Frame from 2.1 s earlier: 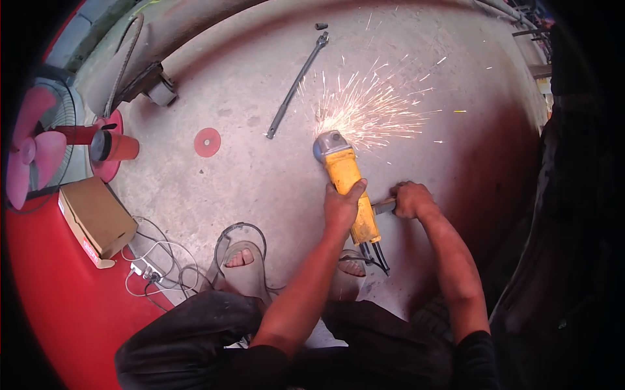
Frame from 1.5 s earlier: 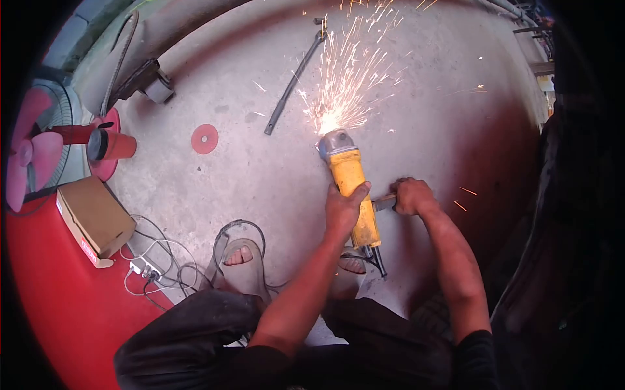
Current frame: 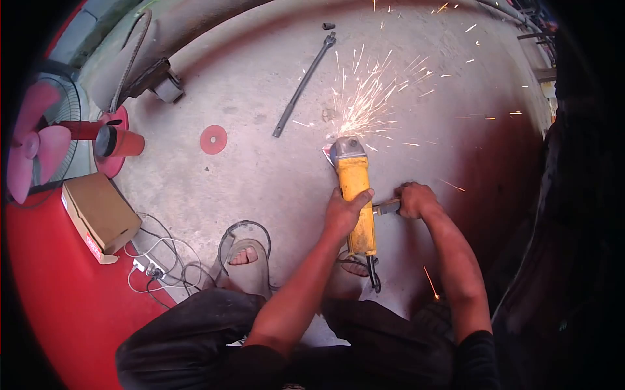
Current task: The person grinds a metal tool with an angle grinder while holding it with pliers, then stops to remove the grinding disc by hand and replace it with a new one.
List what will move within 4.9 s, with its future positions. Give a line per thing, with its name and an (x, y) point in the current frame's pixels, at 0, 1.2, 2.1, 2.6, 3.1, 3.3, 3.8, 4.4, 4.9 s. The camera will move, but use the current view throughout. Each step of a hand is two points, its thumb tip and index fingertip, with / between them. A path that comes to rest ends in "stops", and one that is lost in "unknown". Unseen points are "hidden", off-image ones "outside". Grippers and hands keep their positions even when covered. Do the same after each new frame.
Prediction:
yellow angle grinder: (354, 193) (343, 206) (342, 198) (342, 198) (348, 205) (342, 196) (343, 200) (344, 202) (341, 194)
left hand: (370, 189)/(353, 188) (359, 209)/(340, 205) (359, 197)/(344, 196) (355, 193)/(341, 194) (363, 203)/(348, 199) (360, 196)/(344, 194) (359, 197)/(344, 196) (359, 204)/(344, 200) (357, 192)/(343, 191)

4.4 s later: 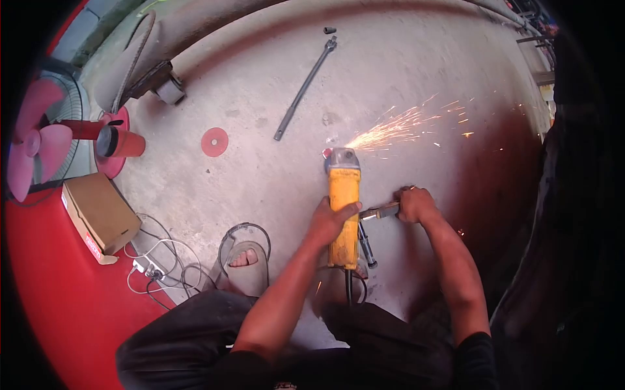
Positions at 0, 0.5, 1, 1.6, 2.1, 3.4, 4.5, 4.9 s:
yellow angle grinder: (344, 205) (341, 196) (342, 198) (345, 199) (346, 200) (350, 196) (344, 194) (345, 192)
left hand: (359, 206)/(344, 203) (356, 194)/(342, 194) (356, 196)/(341, 194) (362, 201)/(346, 197) (361, 198)/(345, 195) (366, 194)/(349, 192) (358, 191)/(344, 189) (360, 189)/(346, 188)

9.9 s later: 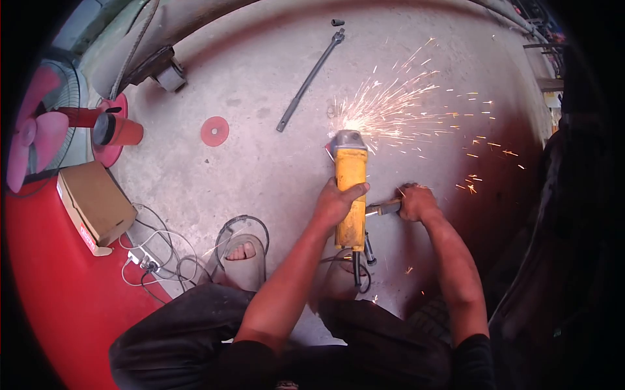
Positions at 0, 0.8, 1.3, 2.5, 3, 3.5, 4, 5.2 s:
yellow angle grinder: (351, 188) (345, 190) (347, 198) (343, 223) (339, 215) (339, 210) (335, 202) (340, 218)
left hand: (366, 185)/(353, 181) (361, 187)/(348, 184) (363, 199)/(347, 193) (358, 230)/(343, 217) (355, 221)/(344, 211) (355, 215)/(341, 204) (351, 206)/(339, 197) (353, 222)/(341, 211)

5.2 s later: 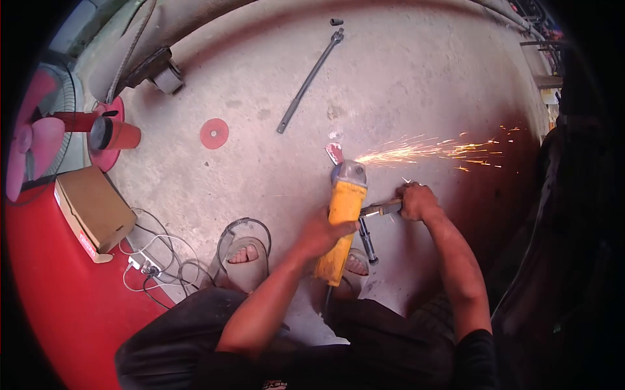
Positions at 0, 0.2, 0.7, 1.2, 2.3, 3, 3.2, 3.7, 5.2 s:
yellow angle grinder: (343, 219) (341, 207) (343, 221) (343, 217) (347, 222) (344, 222) (342, 206) (337, 203) (340, 212)
left hand: (356, 224)/(343, 212) (358, 213)/(342, 202) (359, 227)/(343, 215) (358, 227)/(345, 214) (363, 229)/(350, 216) (358, 228)/(338, 216) (357, 210)/(340, 200) (354, 206)/(338, 197) (355, 216)/(340, 206)

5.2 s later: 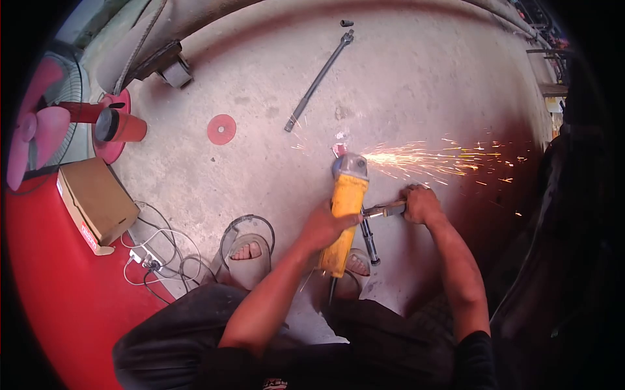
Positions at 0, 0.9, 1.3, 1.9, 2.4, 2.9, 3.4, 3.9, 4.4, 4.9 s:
yellow angle grinder: (345, 212) (347, 207) (354, 201) (367, 192) (363, 188) (365, 186) (369, 186) (372, 222) (374, 221) (370, 213)
left hand: (360, 216)/(344, 206) (361, 208)/(350, 199) (368, 201)/(352, 196) (380, 190)/(362, 186) (379, 185)/(361, 182) (382, 182)/(365, 179) (383, 182)/(367, 176) (387, 224)/(367, 216) (391, 225)/(367, 216) (389, 216)/(370, 211)
right hand: (408, 209)/(404, 199) (378, 259)/(391, 209) (342, 273)/(370, 220) (359, 231)/(370, 212) (363, 226)/(371, 209) (368, 223)/(378, 205) (369, 224)/(378, 206) (371, 266)/(383, 238) (373, 265)/(384, 241) (374, 261)/(389, 233)

